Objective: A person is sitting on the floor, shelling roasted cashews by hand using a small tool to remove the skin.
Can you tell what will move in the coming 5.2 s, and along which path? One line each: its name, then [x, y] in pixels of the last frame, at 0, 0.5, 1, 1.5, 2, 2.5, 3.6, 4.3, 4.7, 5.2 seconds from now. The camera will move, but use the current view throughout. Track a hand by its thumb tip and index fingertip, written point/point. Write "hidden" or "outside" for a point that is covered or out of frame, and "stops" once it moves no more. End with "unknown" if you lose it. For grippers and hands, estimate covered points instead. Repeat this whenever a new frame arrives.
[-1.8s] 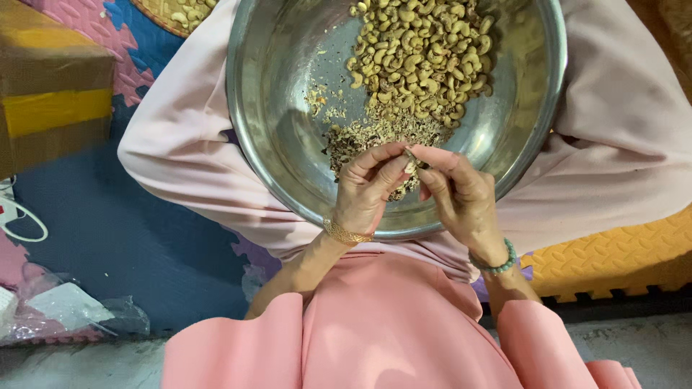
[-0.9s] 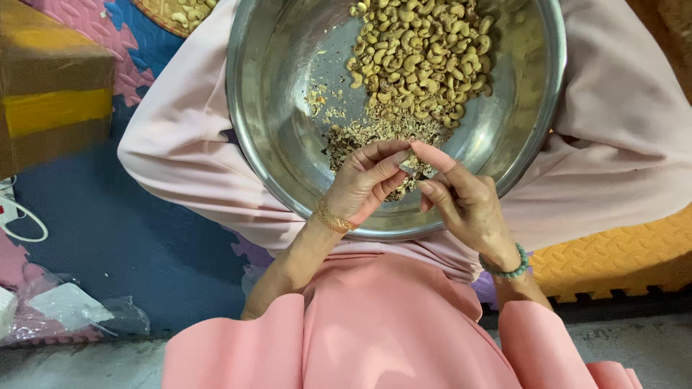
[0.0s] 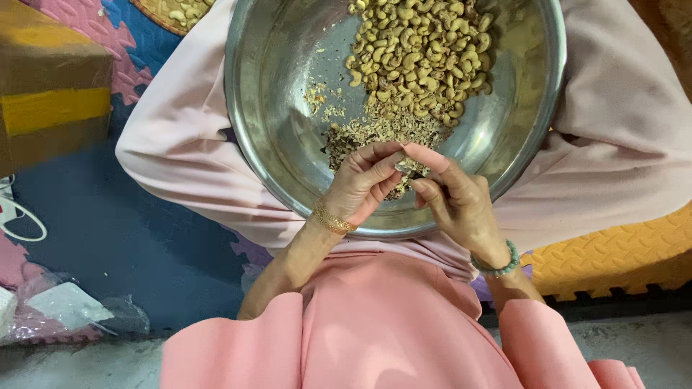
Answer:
small black-handled peeling knife: [415, 176] [420, 176] [417, 178] [414, 174] [425, 162] [417, 176] [418, 164] [415, 170] stops
cashew nut: [404, 165] [407, 160] [405, 163] [402, 163] [403, 161] [401, 162] [404, 160] [402, 149] [403, 149] [400, 154]
left hand: [396, 160]/[400, 146] [398, 158]/[405, 142] [397, 158]/[402, 143] [394, 158]/[397, 143] [396, 161]/[402, 145] [394, 157]/[401, 144] [395, 158]/[398, 141] [393, 148]/[396, 131] stops
right hand: [416, 181]/[410, 147] [423, 178]/[415, 140] [418, 181]/[412, 141] [413, 180]/[408, 145] [434, 168]/[419, 140] [419, 184]/[412, 148] [420, 170]/[412, 140] [416, 177]/[415, 137] stops

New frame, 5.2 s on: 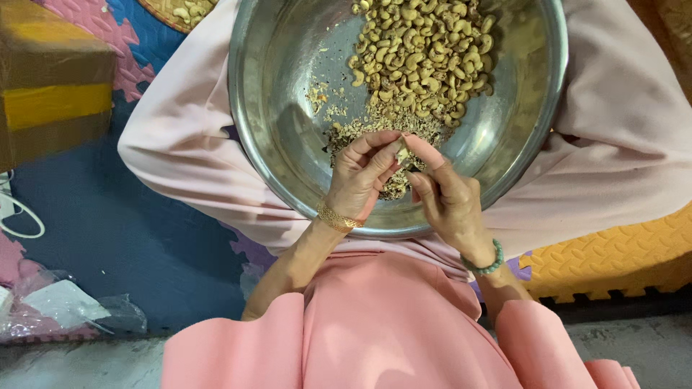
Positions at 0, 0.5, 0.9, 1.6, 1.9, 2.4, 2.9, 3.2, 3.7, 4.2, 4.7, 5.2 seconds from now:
small black-handled peeling knife: [413, 169] [439, 161] [424, 157] [420, 155] [424, 158] [424, 172] [421, 167] [419, 169] [423, 164] [456, 190] [462, 189] [433, 150]
cashew nut: [402, 153] [402, 143] [401, 137] [403, 144] [404, 148] [403, 149] [403, 155] [403, 155] [405, 156] [232, 4] hidden hidden
left hand: [396, 149]/[397, 135] [393, 147]/[402, 128] [394, 145]/[405, 128] [391, 148]/[398, 126] [392, 148]/[400, 127] [394, 145]/[404, 142] [395, 151]/[407, 147] [396, 151]/[409, 147] [398, 156]/[404, 157] outside/[229, 10] [358, 91]/[357, 72] [400, 128]/[405, 104]
right hand: [413, 176]/[414, 136] [441, 167]/[434, 134] [427, 164]/[418, 132] [426, 161]/[413, 132] [429, 164]/[418, 134] [424, 180]/[417, 146] [423, 176]/[414, 144] [416, 176]/[409, 145] [425, 172]/[414, 147] [455, 158]/[444, 135] [462, 159]/[451, 139] [432, 155]/[425, 124]

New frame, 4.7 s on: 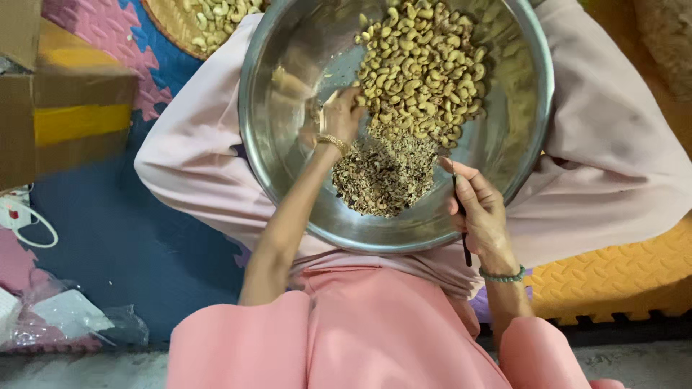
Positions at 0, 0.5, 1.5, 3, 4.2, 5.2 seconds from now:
small black-handled peeling knife: [461, 207] [432, 169] [428, 175] [439, 184] [433, 193] [445, 181]
cashew nut: hidden [398, 133] [415, 155] [417, 170] [415, 173] [415, 160]
left hand: [363, 112]/[362, 95] [400, 148]/[405, 126] [411, 171]/[420, 135] [415, 190]/[425, 157] [416, 193]/[423, 158] [409, 181]/[429, 140]
right hand: [460, 178]/[450, 159] [431, 174]/[425, 145] [428, 183]/[426, 147] [443, 190]/[431, 163] [435, 202]/[423, 171] [451, 189]/[438, 155]

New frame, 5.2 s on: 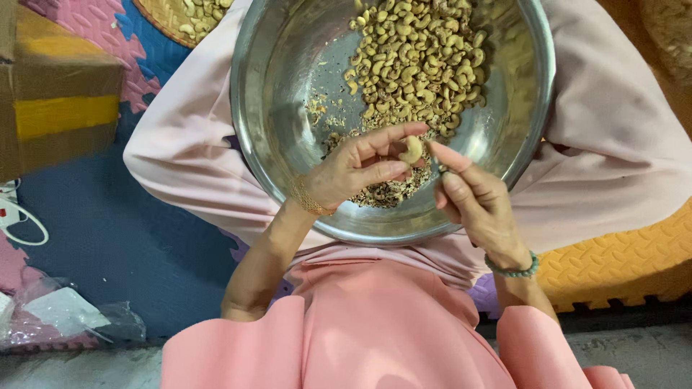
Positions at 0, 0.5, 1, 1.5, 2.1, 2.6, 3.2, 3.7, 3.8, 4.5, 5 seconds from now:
small black-handled peeling knife: [442, 170] [457, 189] [462, 190] [451, 170] [458, 162] [432, 147] [426, 157] [427, 154] [428, 155] [431, 163] [426, 165]
cashew nut: [412, 149] [399, 146] [374, 130] hidden hidden hidden hidden hidden hidden hidden hidden
cashew nut: hidden hidden hidden hidden hidden [402, 117] [418, 131] [418, 136] [418, 137] [418, 146] [416, 148]
left hand: [406, 170]/[426, 128] [392, 135]/[420, 120] [365, 128]/[380, 116] [259, 5]/outside [354, 50]/[355, 38] [392, 123]/[399, 100] [403, 146]/[411, 114] [411, 152]/[415, 119] [413, 154]/[416, 121] [411, 163]/[416, 130] [408, 165]/[413, 134]
right hand: [449, 178]/[435, 144] [458, 167]/[438, 141] [462, 163]/[445, 138] [438, 174]/[435, 144] [447, 166]/[441, 141] [433, 154]/[432, 117] [430, 162]/[434, 116] [431, 160]/[431, 118] [431, 161]/[432, 120] [433, 170]/[430, 128] [430, 173]/[430, 129]

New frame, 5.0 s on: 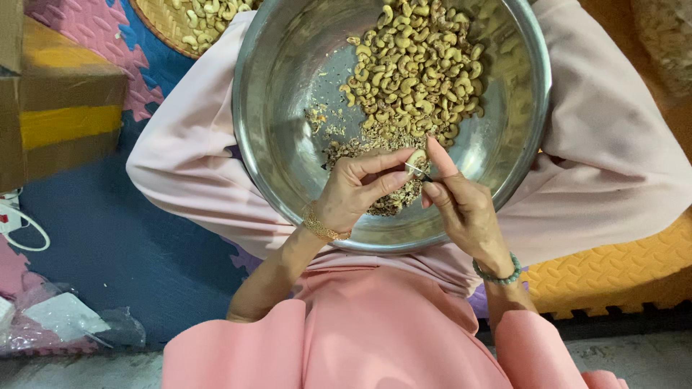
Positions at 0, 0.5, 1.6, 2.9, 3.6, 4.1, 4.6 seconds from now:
small black-handled peeling knife: [426, 178] [424, 179] [429, 183] [423, 190] [421, 190] [424, 186] [418, 190]
cashew nut: [416, 161] [418, 163] [422, 166] [413, 178] stops
left hand: [408, 178]/[413, 148] [410, 181]/[412, 150] [415, 184]/[416, 153] [403, 197]/[405, 170] [404, 197]/[405, 174] [399, 194]/[404, 170] [395, 188]/[401, 168]
right hand: [430, 186]/[430, 143] [428, 185]/[429, 141] [433, 184]/[434, 140] [426, 194]/[423, 155] stops

